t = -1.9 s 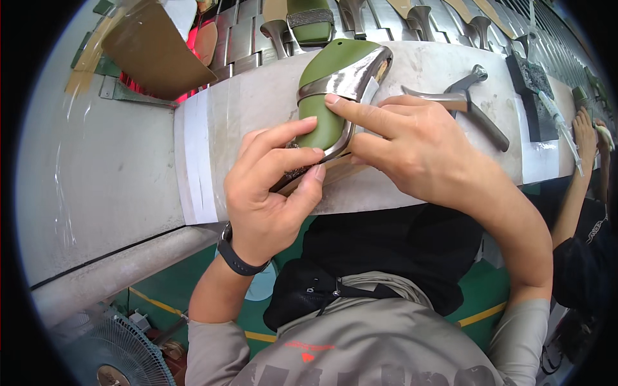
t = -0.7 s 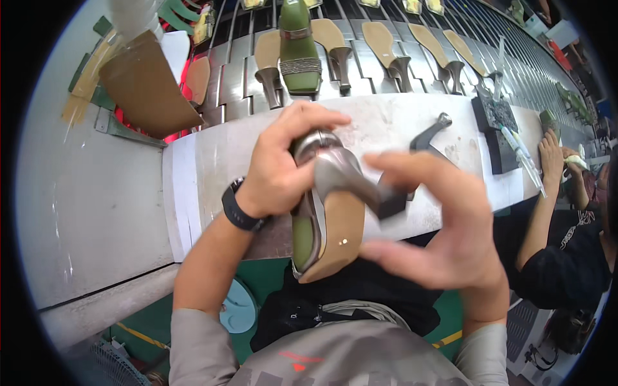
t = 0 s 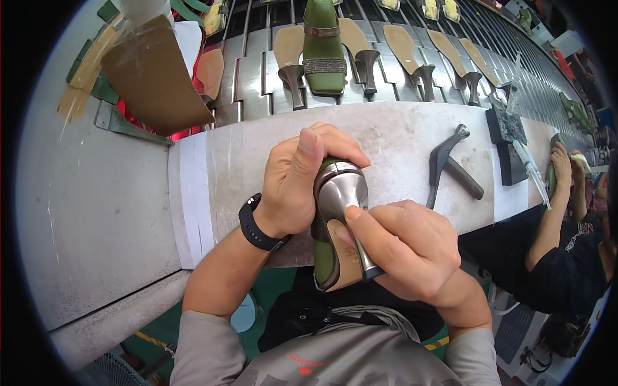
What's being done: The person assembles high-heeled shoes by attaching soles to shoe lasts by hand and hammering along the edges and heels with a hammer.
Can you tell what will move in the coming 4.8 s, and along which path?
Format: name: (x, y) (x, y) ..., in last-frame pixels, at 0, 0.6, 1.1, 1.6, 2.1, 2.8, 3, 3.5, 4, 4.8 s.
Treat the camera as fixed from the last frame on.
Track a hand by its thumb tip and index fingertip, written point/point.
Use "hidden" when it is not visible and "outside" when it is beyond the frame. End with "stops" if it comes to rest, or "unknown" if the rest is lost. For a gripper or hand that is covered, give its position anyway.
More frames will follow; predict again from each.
green last with silver high-heeled sandal: (340, 224) (327, 217) (361, 216) (354, 214) (355, 210) (350, 212) (350, 211) (355, 207) (356, 204) (313, 204)
left hand: (298, 123)/(361, 164) (298, 125)/(322, 129) (352, 99)/(371, 124) (360, 112)/(365, 126) (367, 112)/(369, 126) (373, 113)/(366, 138) (369, 113)/(365, 134) (369, 113)/(368, 126) (353, 103)/(359, 115) (322, 249)/(297, 195)
right hand: (350, 229)/(354, 209) (344, 170)/(344, 151) (372, 155)/(391, 161) (363, 167)/(385, 159) (346, 170)/(356, 164) (349, 179)/(348, 160) (351, 180)/(348, 162) (367, 201)/(360, 178) (349, 176)/(349, 158) (322, 223)/(319, 173)

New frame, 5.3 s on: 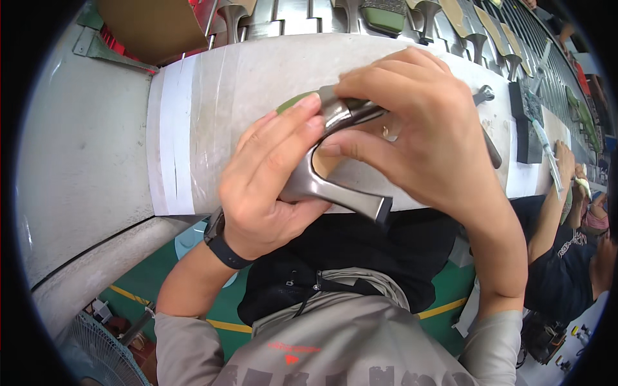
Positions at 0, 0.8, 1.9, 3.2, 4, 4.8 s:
green last with silver high-heeled sandal: (338, 121) (365, 128) (375, 112) (396, 100) (400, 94) (391, 100)
cobbler's hammer: (485, 130) (485, 130) (485, 130) (516, 133) (504, 66) (497, 134)
left hand: (338, 184)/(322, 112) (343, 180)/(358, 108) (369, 157)/(360, 68) (402, 113)/(401, 49) (394, 127)/(396, 46) (398, 95)/(392, 54)
right hand: (355, 148)/(350, 87) (366, 149)/(375, 89) (471, 126)/(487, 99) (476, 127)/(468, 103) (469, 83)/(455, 65) (445, 155)/(444, 117)

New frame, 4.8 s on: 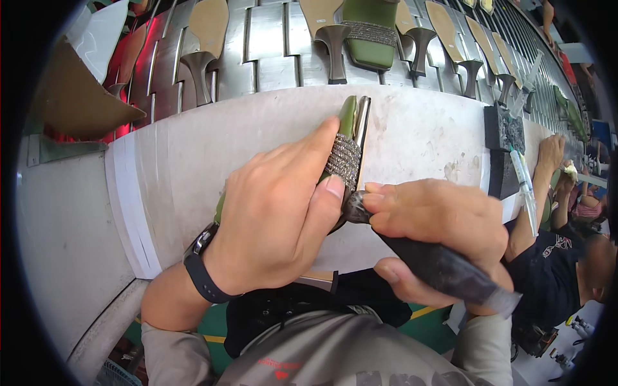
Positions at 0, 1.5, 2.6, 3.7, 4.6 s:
green last with silver high-heeled sandal: (323, 188) (302, 199) (306, 195) (315, 301) (260, 235)
cobbler's hammer: (430, 259) (339, 304) (435, 220) outside (377, 324)
left hand: (331, 182)/(329, 122) (296, 172)/(296, 155) (325, 208)/(313, 112) (432, 290)/(503, 258) (316, 279)/(282, 267)
right hand: (375, 261)/(379, 217) (308, 290)/(311, 265) (389, 198)/(386, 172) outside (346, 319)/(346, 299)

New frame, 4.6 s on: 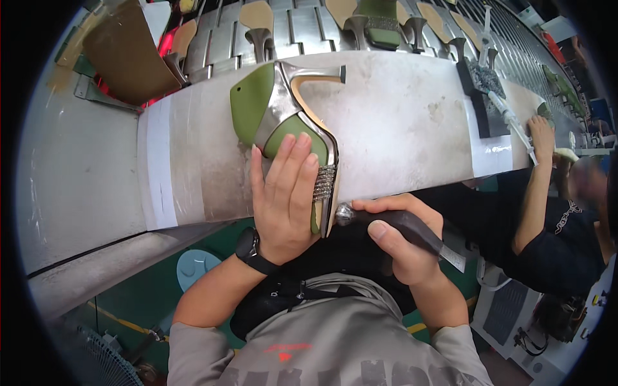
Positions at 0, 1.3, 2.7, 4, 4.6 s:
green last with silver high-heeled sandal: (293, 140) (285, 144) (278, 146) (272, 141) (271, 146)
cobbler's hammer: (401, 227) (390, 288) (412, 126) (359, 98) (360, 98)
left hand: (338, 198)/(311, 154) (339, 208)/(307, 171) (318, 211)/(315, 190) (264, 88)/(262, 69) (256, 86)/(259, 69)
right hand: (370, 223)/(367, 201) (334, 274)/(336, 240) (339, 112)/(341, 120) (308, 37)/(302, 64) (275, 51)/(289, 74)

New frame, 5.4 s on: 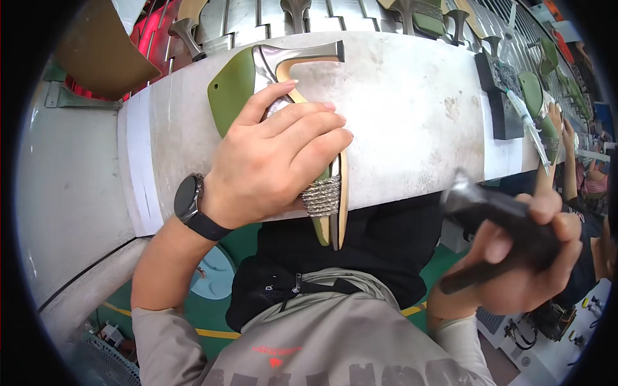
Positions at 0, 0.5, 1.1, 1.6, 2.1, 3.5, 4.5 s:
green last with silver high-heeled sandal: (290, 130) (285, 131) (277, 130) (196, 27) outside outside outside
cobbler's hammer: (507, 232) (421, 187) (395, 261) (427, 95) stops
green last with upper and yellow glued bottom: hidden hidden hidden outside outside outside (277, 120)
tan sole with high heel: hidden hidden hidden hidden hidden outside (335, 165)
left hand: (318, 162)/(340, 129) (317, 147)/(338, 125) (317, 159)/(335, 121) (110, 3)/outside (297, 73)/(291, 60) (286, 111)/(282, 89) (241, 121)/(209, 66)
right hand: (551, 216)/(525, 184) (483, 166)/(451, 149) (415, 263)/(395, 238) (271, 125)/(260, 10) outside outside (336, 101)/(284, 134)

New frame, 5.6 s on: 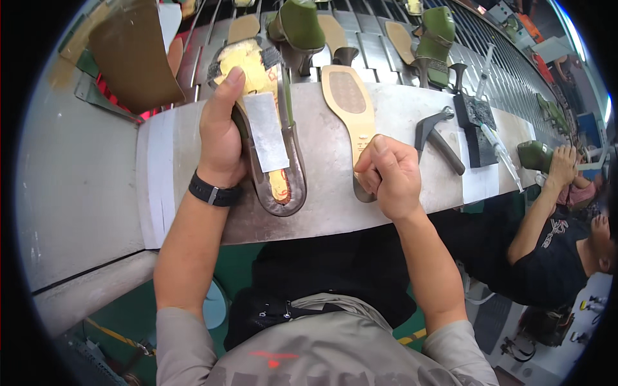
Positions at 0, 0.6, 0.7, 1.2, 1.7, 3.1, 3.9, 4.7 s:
green last with upper and yellow glued bottom: (263, 125) (277, 116) (279, 117) (295, 129) (312, 172) (346, 209) (350, 150) (306, 218)
tan sole with high heel: (355, 125) (376, 159) (383, 200) (390, 245) (340, 280) (367, 301) (429, 208) (354, 343)
left hand: (226, 65)/(267, 68) (233, 70)/(264, 68) (236, 70)/(268, 67) (246, 60)/(282, 21) (217, 313)/(331, 157) outside/(405, 234) (414, 125)/(422, 67) (323, 355)/(329, 298)
right hand: (378, 136)/(361, 168) (397, 209)/(397, 207) (413, 261)/(410, 248) (388, 255)/(370, 249) (348, 292)/(317, 294) (376, 316)/(348, 321) (458, 182)/(400, 184) (354, 344)/(355, 337)

